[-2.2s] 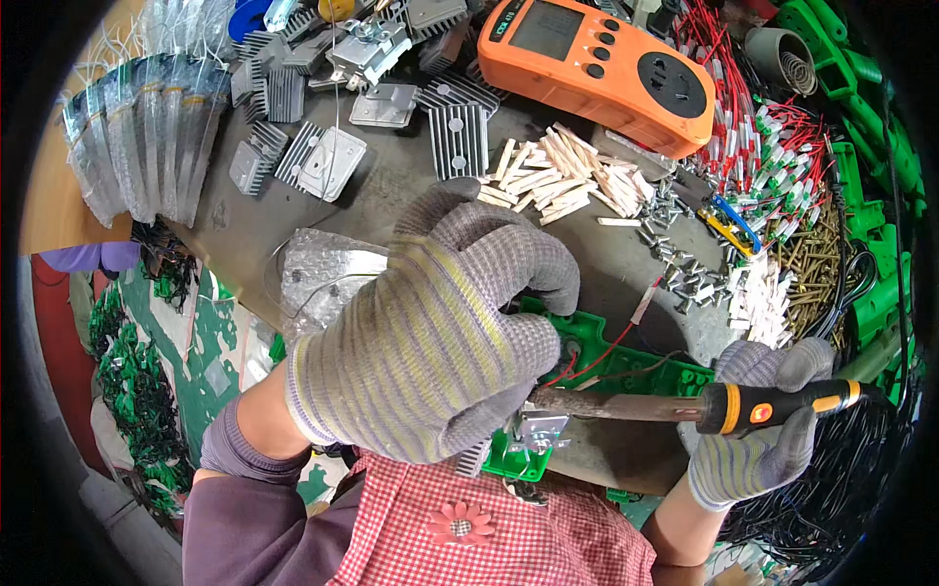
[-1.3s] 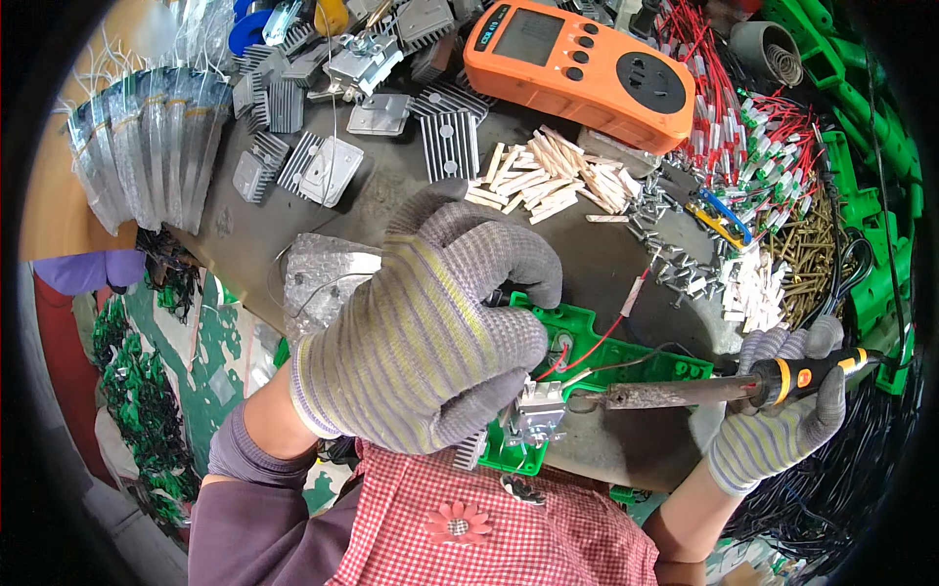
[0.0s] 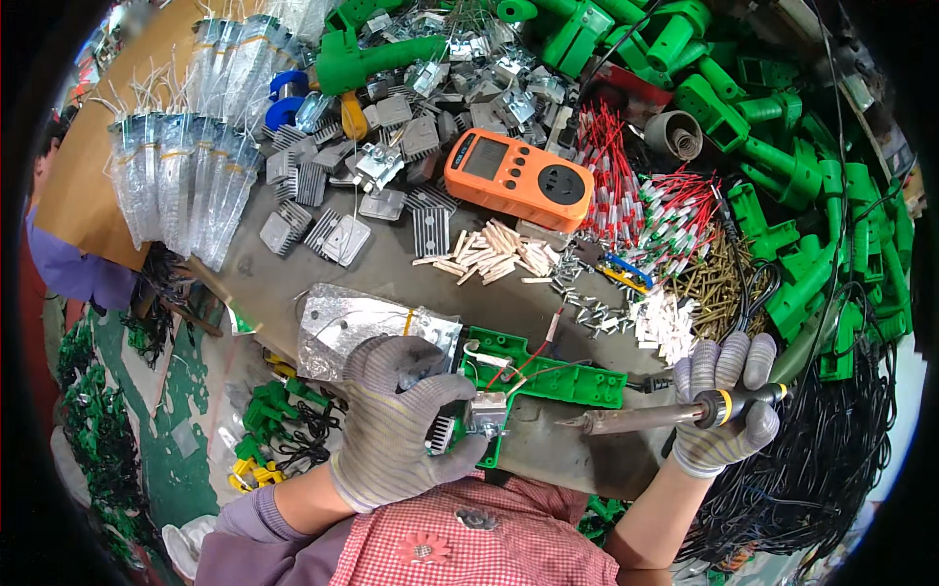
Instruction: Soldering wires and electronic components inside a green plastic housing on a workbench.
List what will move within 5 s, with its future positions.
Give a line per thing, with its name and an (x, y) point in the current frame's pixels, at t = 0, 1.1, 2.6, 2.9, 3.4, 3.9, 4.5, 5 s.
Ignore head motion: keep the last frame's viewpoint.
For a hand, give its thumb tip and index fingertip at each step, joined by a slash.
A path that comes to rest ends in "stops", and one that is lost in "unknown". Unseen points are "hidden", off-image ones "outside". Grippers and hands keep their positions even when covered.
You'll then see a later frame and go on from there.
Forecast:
black and orange soldering iron: (687, 413) (687, 378) (615, 362) (606, 361) (606, 362) (610, 370) (610, 378) (612, 385)
white sleeved wire: (490, 359) (490, 359) (490, 359) (490, 359) (490, 359) (502, 370) (486, 383) hidden
left hand: (476, 439)/(468, 389) (469, 451)/(490, 425) (423, 378)/(440, 369) (430, 382)/(444, 371) (461, 358)/(458, 342) (477, 367)/(491, 351) (467, 392)/(471, 373) (454, 396)/(473, 392)
right hand: (769, 408)/(754, 378) (760, 414)/(747, 370) (690, 305)/(667, 311) (682, 301)/(655, 311) (685, 305)/(657, 314) (691, 314)/(665, 317) (694, 320)/(673, 328) (698, 341)/(677, 344)

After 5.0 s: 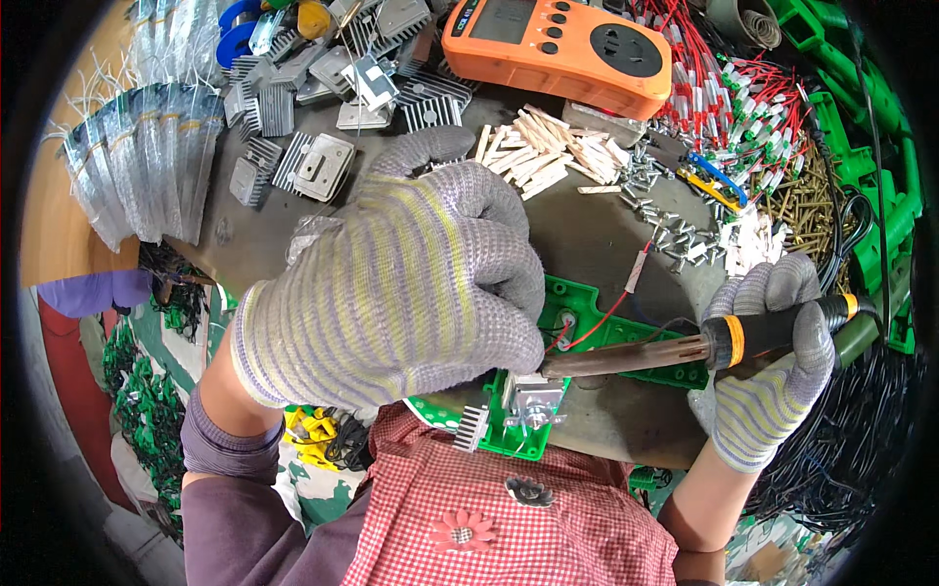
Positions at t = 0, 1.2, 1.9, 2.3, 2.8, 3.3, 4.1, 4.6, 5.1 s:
black and orange soldering iron: (701, 346) (745, 377) (746, 378) (754, 381) (755, 383) (745, 376) (738, 416) (739, 409) (735, 389)
green plastic housing with wrapped heating plate: (562, 325) (562, 325) (562, 325) (562, 325) (562, 325) (550, 337) (551, 341) (565, 343) (565, 343)
white sleeved wire: hidden (531, 355) (542, 343) (550, 334) (550, 334) (550, 334) (550, 334) (550, 334) (553, 356)
left hand: (489, 372)/(517, 368) (520, 341)/(531, 329) (508, 355)/(532, 346) (515, 445)/(497, 369) (498, 437)/(492, 380) (502, 434)/(506, 371) (499, 418)/(496, 376) (359, 313)/(348, 299) (529, 355)/(539, 333)
right hand: (819, 303)/(782, 295) (856, 363)/(829, 336) (851, 355)/(820, 340) (858, 358)/(826, 343) (854, 384)/(826, 350) (846, 373)/(815, 347) (837, 426)/(815, 376) (834, 421)/(811, 372) (834, 390)/(804, 356)

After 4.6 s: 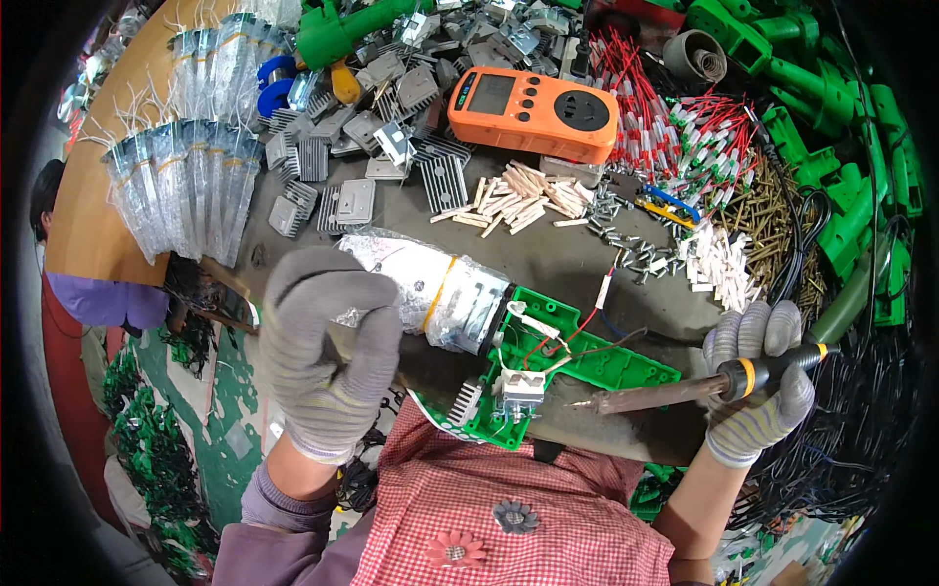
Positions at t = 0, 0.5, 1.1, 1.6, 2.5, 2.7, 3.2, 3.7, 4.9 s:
black and orange soldering iron: (710, 387) (707, 374) (674, 376) (662, 367) (658, 372) (663, 379) (661, 390) (695, 378) (694, 386)
white sleeved wire: (538, 325) (536, 341) (522, 369) (507, 352) (509, 354) hidden hidden hidden hidden
left hand: (387, 311)/(383, 292) (520, 346)/(526, 324) (464, 367)/(491, 360) (491, 345)/(505, 336) (489, 344)/(494, 327) (490, 342)/(493, 325) (498, 344)/(504, 326) (495, 341)/(499, 321) unknown
right hand: (804, 378)/(776, 346) (801, 356)/(769, 336) (777, 372)/(749, 323) (759, 367)/(737, 311) (764, 370)/(749, 337) (773, 380)/(761, 349) (765, 409)/(757, 362) (794, 365)/(770, 344) (789, 361)/(763, 351)

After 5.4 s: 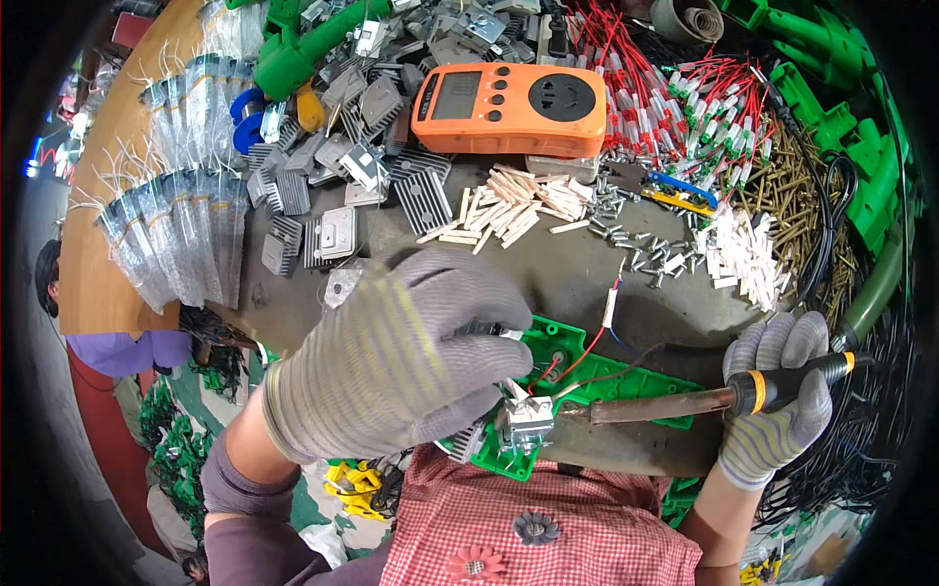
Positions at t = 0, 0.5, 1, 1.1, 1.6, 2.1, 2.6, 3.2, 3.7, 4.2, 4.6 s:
black and orange soldering iron: (719, 398) (728, 395) (723, 365) (689, 387) (724, 314) (722, 329) (723, 334) (726, 335) (724, 352) (685, 371) (680, 368)
green plastic housing with wrapped heating plate: (550, 363) (550, 363) (538, 367) (540, 366) (526, 356) stops
metal and ceramic thermostat switch: (528, 422) (528, 422) (509, 431) (512, 429) (522, 426) stops
thin silver solder wire: hidden hidden hidden hidden (390, 289) (390, 289) (390, 289) (390, 289) (357, 286) (357, 296) (363, 292)
white sleeved wire: (514, 388) (507, 369) stops
left hand: (491, 392)/(512, 369) (517, 443)/(500, 397) (497, 459)/(505, 397) (500, 457)/(510, 392) (515, 469)/(507, 392) (503, 463)/(502, 380) (482, 488)/(491, 386) (412, 299)/(398, 258) (369, 356)/(369, 340) (448, 412)/(443, 395) (456, 413)/(444, 393)
right hand: (823, 379)/(797, 353) (826, 375)/(801, 354) (823, 392)/(795, 360) (791, 441)/(758, 388) (812, 390)/(784, 331) (807, 402)/(783, 345) (810, 405)/(791, 348) (818, 401)/(792, 350) (835, 328)/(797, 314) (798, 314)/(765, 305) (786, 318)/(757, 298)

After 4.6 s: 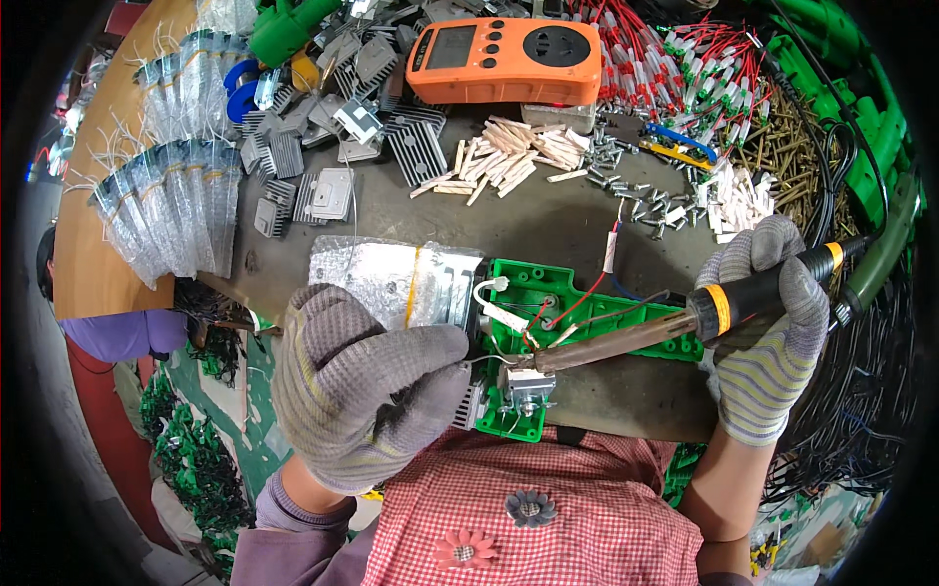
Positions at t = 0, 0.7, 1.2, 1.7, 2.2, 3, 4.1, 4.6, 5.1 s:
black and orange soldering iron: (687, 321) (684, 316) (689, 322) (687, 319) (691, 327) (694, 334) (720, 351) (721, 357) (721, 360)
thin silver solder wire: (355, 230) (339, 196) hidden hidden hidden hidden hidden hidden hidden
white sleeved wire: (505, 316) (505, 316) (521, 337) (510, 317) (504, 335) (521, 354) hidden hidden hidden
left hand: (453, 364)/(440, 340) (325, 249)/(315, 219) (486, 328)/(499, 309) (473, 319)/(496, 296) (486, 323)/(490, 304) (512, 348)/(517, 325) (507, 346)/(510, 327) stops
right hand: (794, 266)/(763, 250) (788, 258)/(756, 237) (794, 271)/(761, 241) (791, 276)/(759, 228) (804, 299)/(765, 222) (813, 302)/(774, 224) (823, 307)/(796, 287) (826, 311)/(796, 297) (823, 314)/(797, 298)

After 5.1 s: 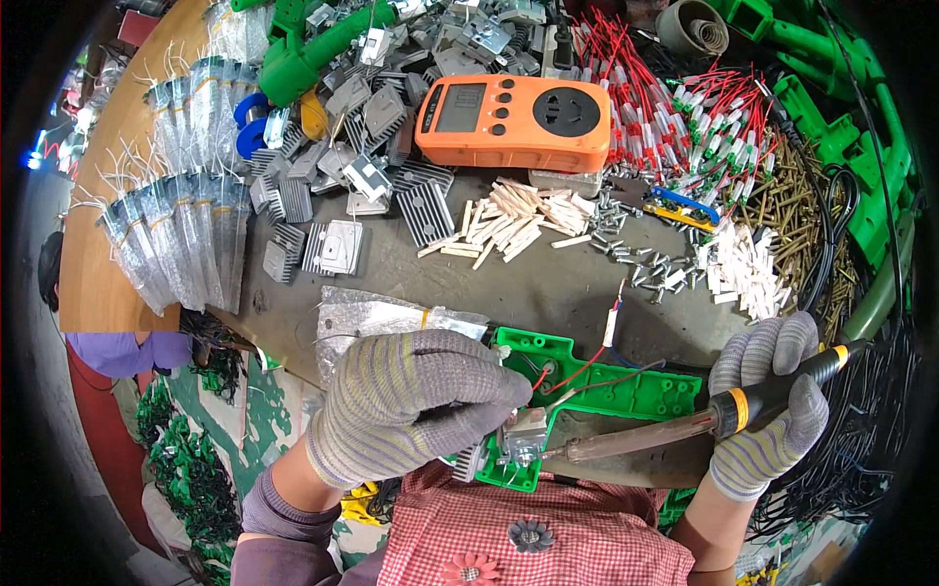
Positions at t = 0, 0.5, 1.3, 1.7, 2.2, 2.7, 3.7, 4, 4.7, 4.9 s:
black and orange soldering iron: (709, 420) (708, 421) (708, 423) (708, 423) (707, 419) (716, 397) (691, 394) (684, 392) stops
thin silver solder wire: hidden hidden hidden hidden hidden (350, 282) (398, 279) (392, 278) hidden hidden
left hand: (504, 412)/(507, 394) (508, 411)/(507, 391) (510, 413)/(509, 392) (508, 413)/(509, 392) (507, 416)/(507, 390) (379, 346)/(369, 332) (504, 417)/(512, 390) (497, 413)/(511, 395) (411, 293)/(414, 264) (518, 297)/(522, 257)
right hand: (809, 381)/(787, 360) (810, 383)/(788, 357) (811, 383)/(789, 357) (815, 381)/(790, 356) (807, 387)/(784, 358) (814, 374)/(788, 349) (783, 364)/(762, 349) (777, 352)/(760, 342) stops

